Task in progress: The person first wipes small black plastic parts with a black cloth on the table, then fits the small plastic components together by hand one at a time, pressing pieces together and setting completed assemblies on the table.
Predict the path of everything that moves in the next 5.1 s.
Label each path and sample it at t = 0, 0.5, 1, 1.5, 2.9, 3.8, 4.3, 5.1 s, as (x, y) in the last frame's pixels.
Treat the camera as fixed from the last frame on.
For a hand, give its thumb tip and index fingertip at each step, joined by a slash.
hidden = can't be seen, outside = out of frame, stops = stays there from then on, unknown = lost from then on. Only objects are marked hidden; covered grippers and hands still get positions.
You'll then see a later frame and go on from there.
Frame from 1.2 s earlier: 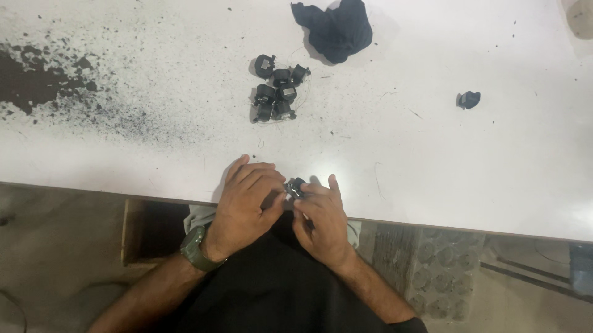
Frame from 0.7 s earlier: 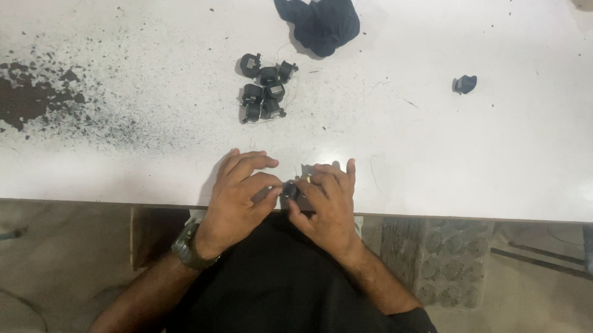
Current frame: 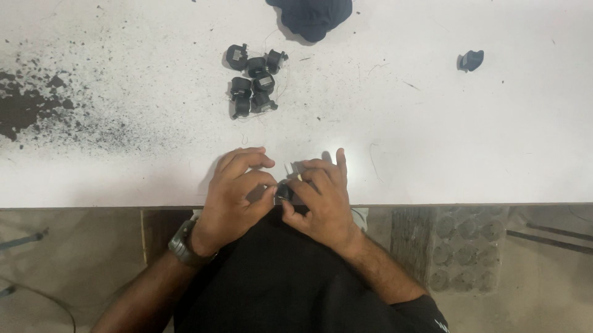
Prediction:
round black plastic component: (284, 191) (285, 191) (285, 190) (287, 192) (299, 169) (294, 183) (298, 182) (329, 118)
small metal blade tool: (297, 172) (297, 172) (303, 173) (301, 174) (320, 144) (319, 213) (321, 213) (375, 124)
left hand: (273, 190)/(271, 186) (282, 202)/(277, 200) (269, 199)/(270, 181) (278, 190)/(274, 185) (278, 178)/(275, 173) (287, 189)/(280, 188) (291, 188)/(285, 188) (253, 110)/(246, 101)
right hand: (284, 203)/(289, 185) (283, 202)/(291, 184) (286, 201)/(294, 183) (285, 203)/(291, 185) (315, 173)/(321, 158) (307, 203)/(306, 195) (311, 202)/(307, 194) (375, 123)/(373, 116)

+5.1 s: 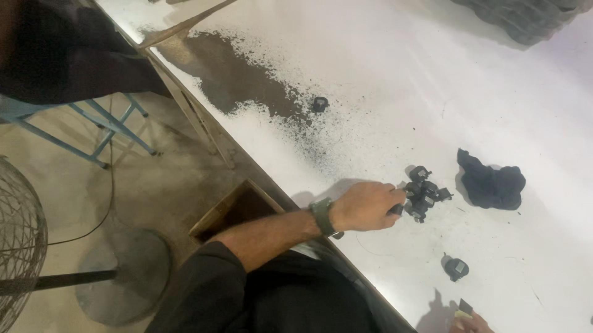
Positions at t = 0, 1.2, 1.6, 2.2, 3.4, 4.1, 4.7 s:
round black plastic component: (396, 209) (342, 216) (376, 213) (421, 272) (422, 302) (414, 296) (412, 295)
small metal blade tool: (464, 309) hidden hidden hidden (428, 298) outside (396, 331)
left hand: (395, 217)/(394, 208) (345, 222)/(347, 209) (365, 225)/(369, 207) (405, 277)/(409, 265) (399, 294)/(419, 290) (390, 295)/(397, 287) (388, 300)/(392, 295)

